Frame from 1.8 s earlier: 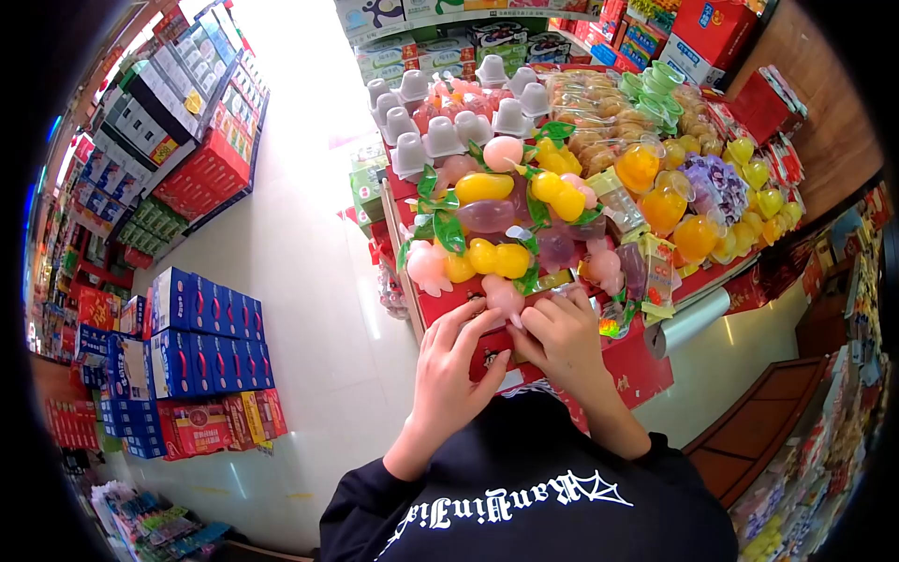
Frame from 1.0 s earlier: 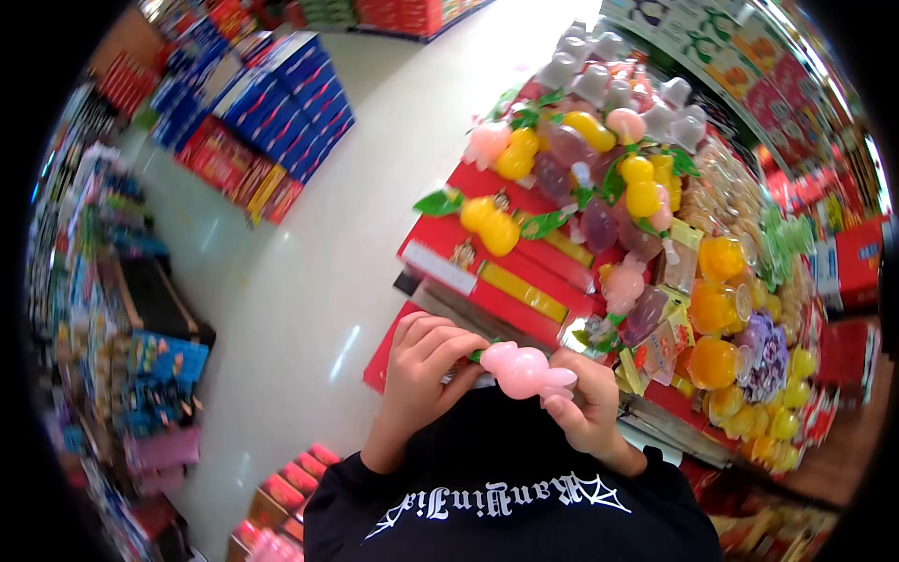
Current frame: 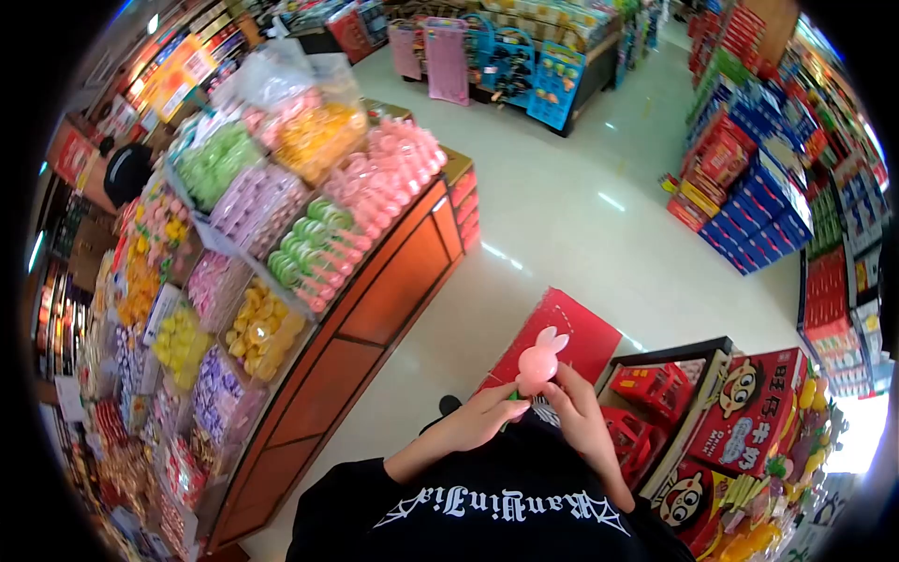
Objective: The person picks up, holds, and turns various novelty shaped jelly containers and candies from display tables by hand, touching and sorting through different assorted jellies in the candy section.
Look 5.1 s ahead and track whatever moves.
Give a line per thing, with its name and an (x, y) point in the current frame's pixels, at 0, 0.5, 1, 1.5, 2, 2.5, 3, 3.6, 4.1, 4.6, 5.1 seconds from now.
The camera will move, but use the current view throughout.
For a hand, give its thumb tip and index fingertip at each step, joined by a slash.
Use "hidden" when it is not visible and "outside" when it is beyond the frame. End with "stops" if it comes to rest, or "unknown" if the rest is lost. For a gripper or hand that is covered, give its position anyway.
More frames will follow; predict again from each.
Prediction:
pink rabbit-shaped jelly: (538, 362) (295, 415) (222, 386) (204, 332) (192, 323) (139, 263) (150, 215) (149, 210) (148, 213) hidden hidden
left hand: (527, 405)/(533, 408) (322, 448)/(334, 439) (247, 405)/(256, 402) (226, 352)/(225, 355) (208, 334)/(209, 332) (153, 278)/(145, 272) (160, 210)/(159, 208) (158, 216)/(158, 208) (158, 224)/(158, 220) (174, 274)/(178, 278) (300, 455)/(295, 461)
right hand: (545, 385)/(540, 382) (309, 435)/(315, 422) (236, 400)/(238, 395) (210, 349)/(224, 348) (204, 330)/(214, 336) (150, 271)/(151, 276) (156, 206)/(159, 204) (159, 203)/(165, 198) (154, 212)/(162, 209) (162, 247)/(169, 241) (224, 364)/(231, 361)

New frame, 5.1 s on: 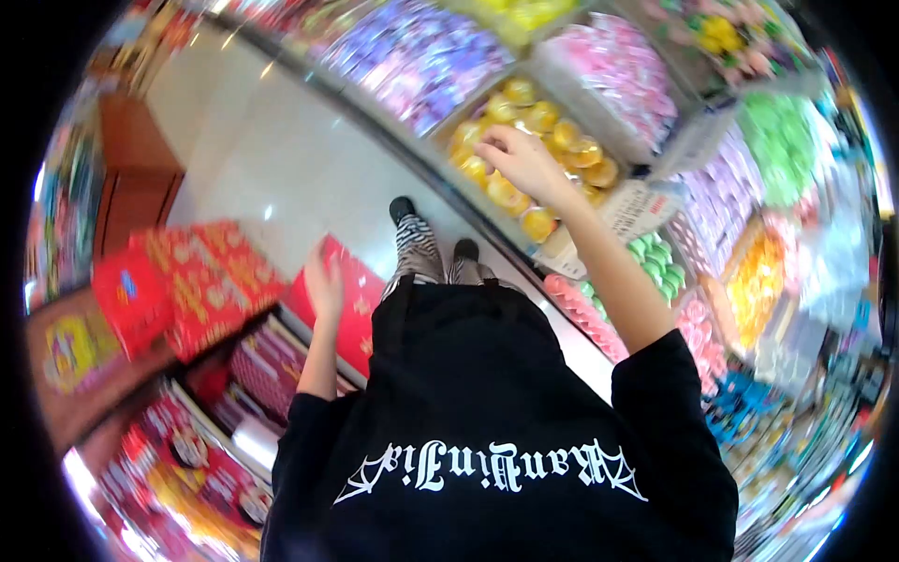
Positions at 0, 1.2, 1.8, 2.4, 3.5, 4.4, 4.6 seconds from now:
yellow gourd-shaped jelly: hidden outside outside outside outside outside (359, 560)
left hand: (334, 256)/(324, 240) (398, 543)/(394, 543) outside outside outside outside outside
right hand: (477, 153)/(484, 157) (331, 485)/(332, 478) (290, 543)/(291, 539) outside outside outside outside

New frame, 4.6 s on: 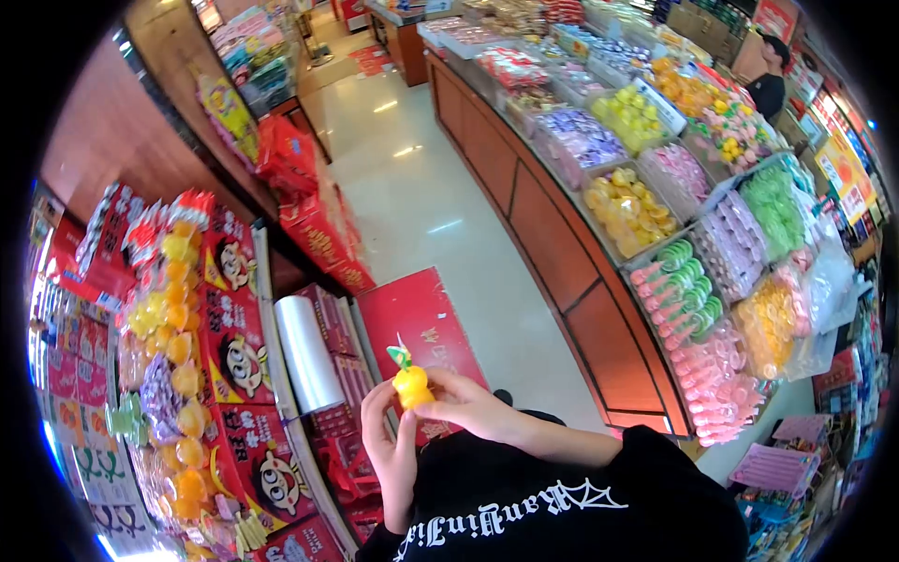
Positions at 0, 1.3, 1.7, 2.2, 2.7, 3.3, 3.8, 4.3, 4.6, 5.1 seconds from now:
yellow gourd-shaped jelly: (412, 386) (567, 192) (556, 156) (565, 117) (591, 112) (633, 125) (733, 95) stops
left hand: (410, 414)/(395, 392) (561, 189)/(562, 174) (539, 148)/(543, 151) (553, 108)/(555, 108) (583, 101)/(585, 105) (629, 120)/(632, 126) (733, 94)/(736, 95) (716, 108)/(717, 116) (677, 116)/(672, 122) (650, 124)/(649, 130)
right hand: (417, 407)/(403, 385) (590, 179)/(578, 179) (588, 151)/(580, 153) (591, 118)/(586, 121) (605, 117)/(601, 124) (641, 128)/(636, 134) (736, 108)/(730, 109) (726, 113)/(726, 117) (699, 103)/(701, 106) (653, 129)/(654, 131)

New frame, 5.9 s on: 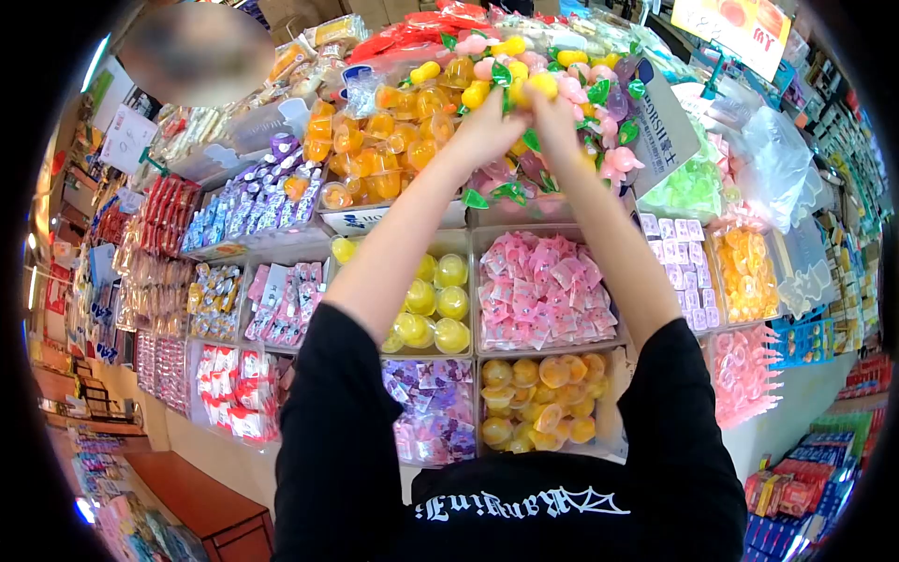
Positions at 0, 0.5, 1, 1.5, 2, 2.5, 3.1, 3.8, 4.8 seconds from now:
left hand: (533, 117)/(515, 80) (442, 314)/(431, 274) outside/(386, 557) outside outside outside unknown
right hand: (523, 89)/(522, 90) (463, 246)/(459, 254) (391, 521)/(397, 515) outside outside outside unknown

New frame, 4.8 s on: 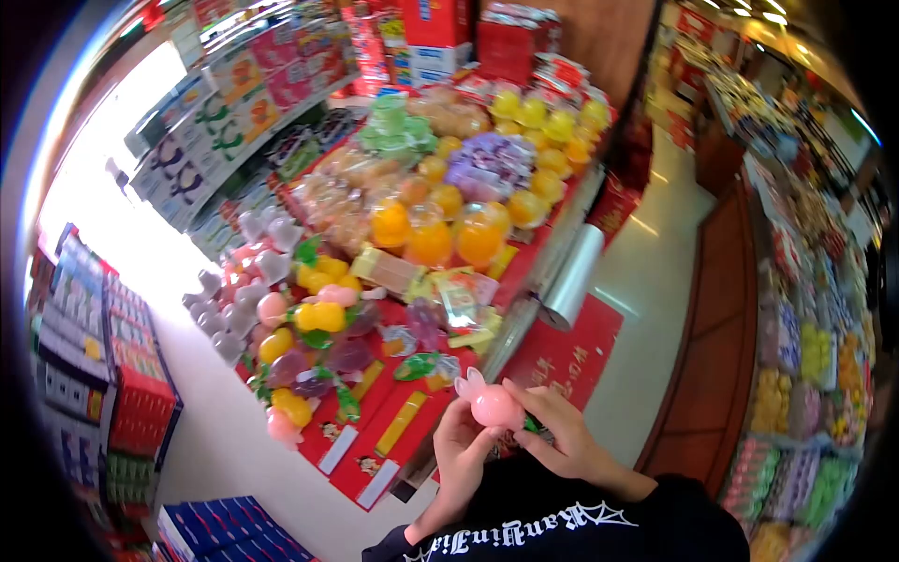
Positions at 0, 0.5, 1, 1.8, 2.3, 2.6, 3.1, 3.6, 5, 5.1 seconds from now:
pink rabbit-shaped jelly: (490, 403) (670, 373) (767, 383) (816, 359) (812, 340) (813, 341) (827, 378) (821, 410) (862, 399) hidden
left hand: (500, 427)/(484, 397) (683, 386)/(672, 356) (777, 395)/(777, 378) (818, 364)/(822, 353) (815, 347)/(820, 333) (812, 349)/(820, 333) (828, 382)/(838, 374) (823, 407)/(832, 406) (861, 403)/(860, 403) (852, 396)/(855, 395)
right hand: (516, 436)/(512, 382) (687, 401)/(689, 377) (773, 403)/(770, 399) (817, 360)/(814, 362) (811, 340)/(807, 342) (816, 340)/(811, 340) (826, 385)/(822, 378) (820, 411)/(819, 407) (856, 408)/(856, 416) (846, 399)/(848, 406)

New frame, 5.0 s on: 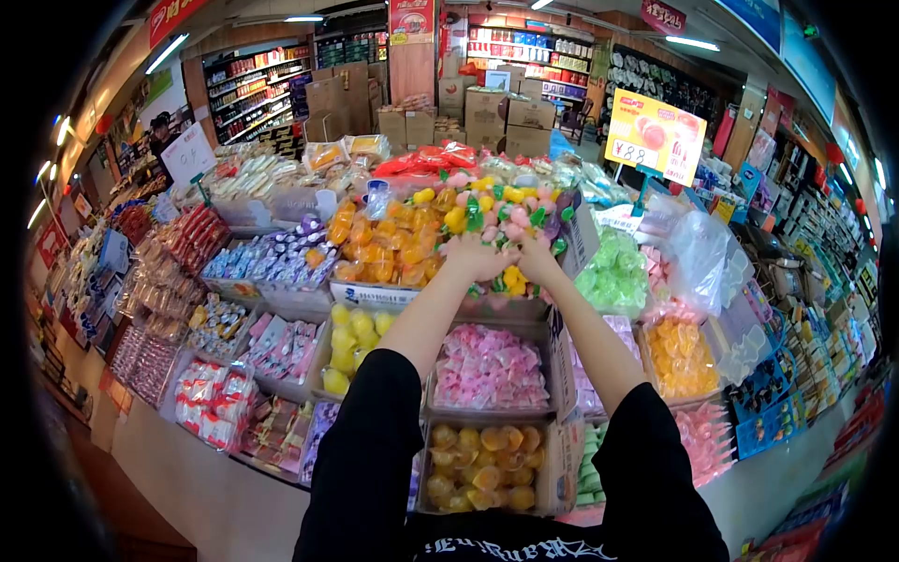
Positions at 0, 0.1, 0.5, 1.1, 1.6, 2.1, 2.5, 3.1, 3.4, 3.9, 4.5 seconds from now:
left hand: (522, 262)/(502, 246) (497, 294)/(483, 265) (392, 474)/(369, 455) unknown
right hand: (507, 254)/(515, 241) (491, 304)/(497, 282) (453, 434)/(450, 422) outside outside unknown

